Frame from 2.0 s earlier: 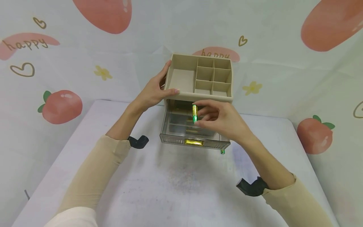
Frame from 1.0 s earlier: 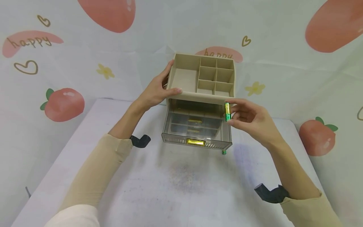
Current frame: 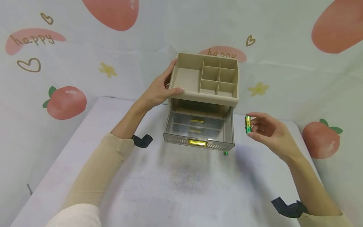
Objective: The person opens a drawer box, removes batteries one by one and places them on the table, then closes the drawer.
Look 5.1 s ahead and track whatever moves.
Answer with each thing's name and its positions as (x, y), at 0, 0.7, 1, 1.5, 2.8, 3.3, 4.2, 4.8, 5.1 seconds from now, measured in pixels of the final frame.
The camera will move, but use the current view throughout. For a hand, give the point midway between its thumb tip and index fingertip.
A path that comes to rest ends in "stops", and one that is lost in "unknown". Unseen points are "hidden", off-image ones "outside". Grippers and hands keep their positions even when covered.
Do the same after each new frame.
green and gold battery: (248, 124) (240, 137) (239, 140) (236, 144) (231, 151) stops
right hand: (248, 127) (240, 138) (239, 142) (236, 145) (233, 150) (232, 150) (233, 150) (237, 146) (238, 149)

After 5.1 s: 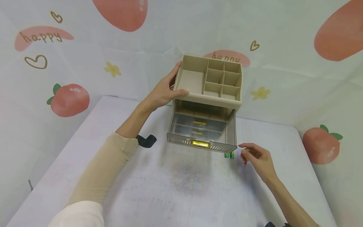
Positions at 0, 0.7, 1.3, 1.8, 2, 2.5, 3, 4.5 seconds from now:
right hand: (240, 151) (238, 159) (231, 164) (215, 163) (209, 160) (200, 155) (194, 150) (197, 141)

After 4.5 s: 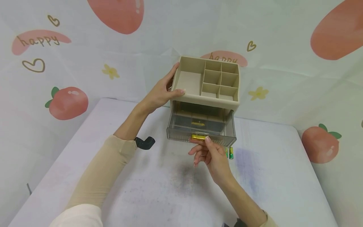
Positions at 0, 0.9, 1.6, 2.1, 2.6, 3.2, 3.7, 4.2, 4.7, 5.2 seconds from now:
translucent drawer with gold handle: (201, 129) (201, 125) (202, 120) (202, 116) (201, 113) (201, 111) stops
right hand: (195, 142) (197, 134) (197, 126) (197, 120) (197, 116) (197, 112) (198, 112) (197, 118) (196, 125) (196, 127)

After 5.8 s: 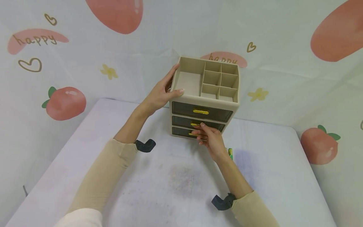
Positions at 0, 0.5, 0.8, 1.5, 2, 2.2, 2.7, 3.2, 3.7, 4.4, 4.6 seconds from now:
translucent drawer with gold handle: (197, 125) (197, 125) (196, 128) (197, 130) (196, 132) (196, 134) (196, 138) (196, 141) (195, 145) (195, 146) (192, 148)
right hand: (195, 126) (195, 127) (195, 130) (195, 136) (194, 140) (194, 143) (194, 149) (194, 155) (193, 160) (192, 161) (191, 165)

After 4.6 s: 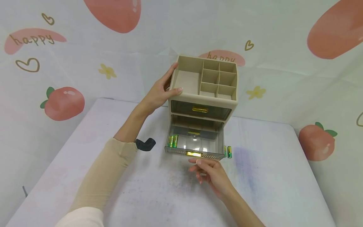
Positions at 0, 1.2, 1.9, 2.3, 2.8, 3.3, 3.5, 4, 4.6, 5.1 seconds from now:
right hand: (190, 163) (187, 154) (183, 142) (180, 137) (177, 137) (176, 139) (175, 139) (173, 142) (173, 141) (172, 139)

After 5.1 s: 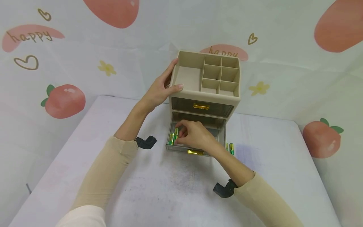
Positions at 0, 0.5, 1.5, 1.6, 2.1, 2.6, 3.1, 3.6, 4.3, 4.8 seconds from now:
green and gold battery: (176, 135) (177, 134) (192, 134) (194, 134) (206, 137) (220, 139) (228, 144) (232, 150) (232, 158) (231, 162)
right hand: (173, 137) (175, 136) (188, 137) (191, 137) (204, 138) (219, 141) (227, 145) (231, 152) (231, 159) (231, 164)

